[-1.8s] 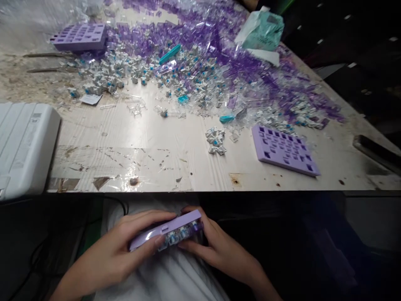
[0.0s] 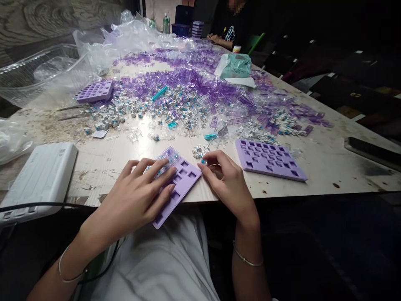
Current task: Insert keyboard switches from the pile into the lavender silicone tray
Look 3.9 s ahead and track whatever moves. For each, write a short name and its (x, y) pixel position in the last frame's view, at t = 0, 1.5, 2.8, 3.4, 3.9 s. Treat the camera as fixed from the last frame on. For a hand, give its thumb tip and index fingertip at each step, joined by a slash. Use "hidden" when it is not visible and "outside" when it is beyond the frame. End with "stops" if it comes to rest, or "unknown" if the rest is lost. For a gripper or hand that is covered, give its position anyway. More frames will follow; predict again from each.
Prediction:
lavender silicone tray: (174, 186) (154, 179) (154, 180) (154, 177) (157, 178)
blue-stem keyboard switch: (204, 162) (156, 191) stops
left hand: (172, 189)/(178, 169) (143, 206)/(146, 189) (146, 205)/(146, 189) (145, 206)/(146, 190) (148, 213)/(147, 191)
right hand: (200, 164)/(201, 163) (160, 194)/(155, 194) (159, 192)/(157, 194) (148, 208)/(149, 194) (173, 196)/(158, 189)

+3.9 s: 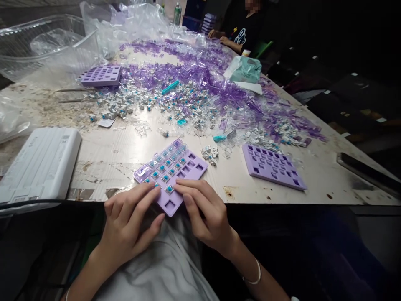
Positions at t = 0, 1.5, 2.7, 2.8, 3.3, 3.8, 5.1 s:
lavender silicone tray: (171, 176) (178, 210) (167, 187) (166, 187) (167, 187) (166, 187) (164, 170)
blue-stem keyboard switch: (169, 190) hidden hidden hidden (160, 199) (160, 199) (170, 182)
blue-stem keyboard switch: hidden hidden (187, 170) (189, 167) (191, 169) (191, 169) (168, 200)
left hand: (159, 212)/(160, 189) (149, 237)/(170, 212) (152, 211)/(162, 203) (151, 213)/(161, 203) (151, 211)/(156, 202) (153, 214)/(157, 203) (162, 201)/(160, 187)
right hand: (187, 196)/(173, 188) (189, 246)/(180, 226) (190, 173)/(186, 169) (191, 170)/(186, 168) (195, 170)/(191, 170) (193, 169)/(193, 171) (174, 200)/(170, 202)

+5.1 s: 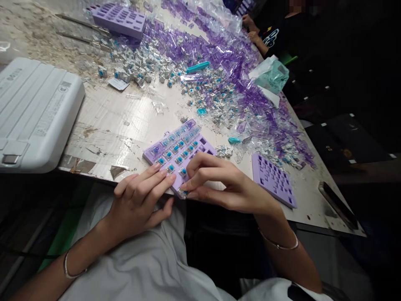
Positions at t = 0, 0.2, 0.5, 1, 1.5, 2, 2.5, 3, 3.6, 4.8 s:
lavender silicone tray: (180, 158) (180, 158) (181, 159) (184, 158) (191, 158) (190, 160) (188, 166) (190, 195) (181, 186) (179, 160)
blue-stem keyboard switch: (184, 173) (184, 173) (184, 171) (186, 172) (188, 173) (187, 173) (186, 181) (207, 214) (193, 205) (184, 177)
blue-stem keyboard switch: (183, 193) (184, 191) (184, 190) (184, 190) hidden hidden hidden (221, 239) (202, 226) hidden
left hand: (169, 191)/(173, 176) (172, 193)/(174, 177) (165, 192)/(175, 175) (163, 187)/(177, 175) (163, 188)/(178, 174) (161, 196)/(180, 176) (163, 197)/(177, 187) (172, 244)/(201, 237) (163, 233)/(195, 230) (184, 202)/(193, 193)
right hand: (189, 195)/(186, 197) (193, 190)/(187, 194) (190, 189)/(189, 196) (188, 188)/(194, 195) (182, 210)/(182, 188) (178, 200)/(174, 199) (194, 212)/(186, 199) (216, 266)/(223, 234) (198, 234)/(193, 226) (224, 156)/(218, 156)

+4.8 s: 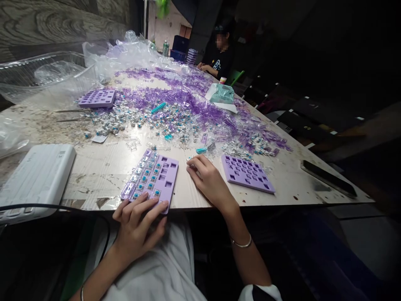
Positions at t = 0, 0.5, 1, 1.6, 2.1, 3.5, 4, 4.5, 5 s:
lavender silicone tray: (150, 181) (154, 186) (153, 190) (154, 190) (148, 190) stops
blue-stem keyboard switch: (157, 193) (150, 198) (137, 202) stops
blue-stem keyboard switch: hidden (187, 169) (186, 170) (184, 177) (150, 206) stops
left hand: (162, 215)/(166, 204) (154, 212)/(152, 212) (131, 215)/(132, 214) (131, 216)/(133, 214) stops
right hand: (189, 169)/(186, 169) (189, 173)/(187, 174) (185, 173)/(182, 170) (185, 181)/(181, 175) (154, 208)/(147, 206) (155, 209)/(152, 210) (154, 208)/(150, 210) (152, 210)/(150, 210) (152, 209)/(153, 211)

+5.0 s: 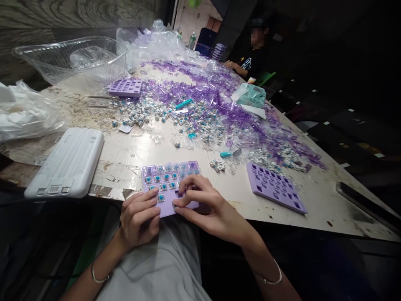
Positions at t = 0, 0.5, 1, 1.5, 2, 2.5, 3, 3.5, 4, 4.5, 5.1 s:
lavender silicone tray: (172, 188) (172, 189) (173, 188) (172, 189) (172, 188) (175, 187) (177, 189) (181, 200) (181, 204) (179, 206) (178, 202)
left hand: (156, 213)/(158, 212) (158, 214)/(159, 212) (157, 212)/(158, 213) (160, 214)/(162, 214) (159, 213)/(160, 213) (162, 213)/(162, 211) (167, 213)/(163, 210) (153, 222)/(174, 206) (161, 223)/(177, 202) (174, 224)/(180, 204) (166, 217)/(174, 205)
right hand: (177, 208)/(178, 210) (178, 208)/(177, 210) (176, 207)/(179, 214) (178, 207)/(177, 209) (178, 207)/(178, 209) (180, 205)/(181, 206) (188, 212)/(187, 195) (188, 231)/(188, 209) (185, 222)/(186, 207) (186, 224)/(182, 213) (182, 223)/(179, 213)

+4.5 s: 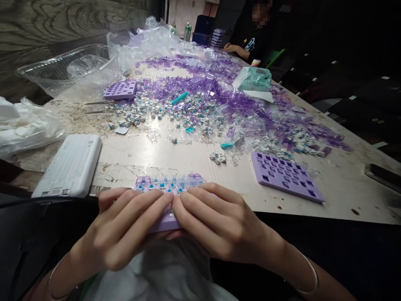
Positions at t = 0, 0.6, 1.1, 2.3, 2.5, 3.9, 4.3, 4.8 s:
lavender silicone tray: (169, 201) (170, 197) (192, 213) (141, 247) (159, 215) (170, 187) (176, 182) (171, 183)
blue-stem keyboard switch: hidden hidden (188, 234) hidden hidden hidden hidden (161, 193)
blue-stem keyboard switch: hidden hidden (197, 263) hidden hidden hidden hidden (151, 202)
blue-stem keyboard switch: hidden hidden hidden hidden hidden (218, 170) (209, 176) (179, 187)
left hand: (166, 219)/(169, 199) (159, 213)/(166, 201) (134, 237)/(144, 205) unknown
right hand: (175, 218)/(173, 207) (172, 217)/(171, 208) (207, 218)/(198, 219) (186, 245)/(178, 236) (191, 231)/(181, 211) (216, 173)/(216, 164) (207, 178)/(204, 172) (181, 190)/(178, 189)

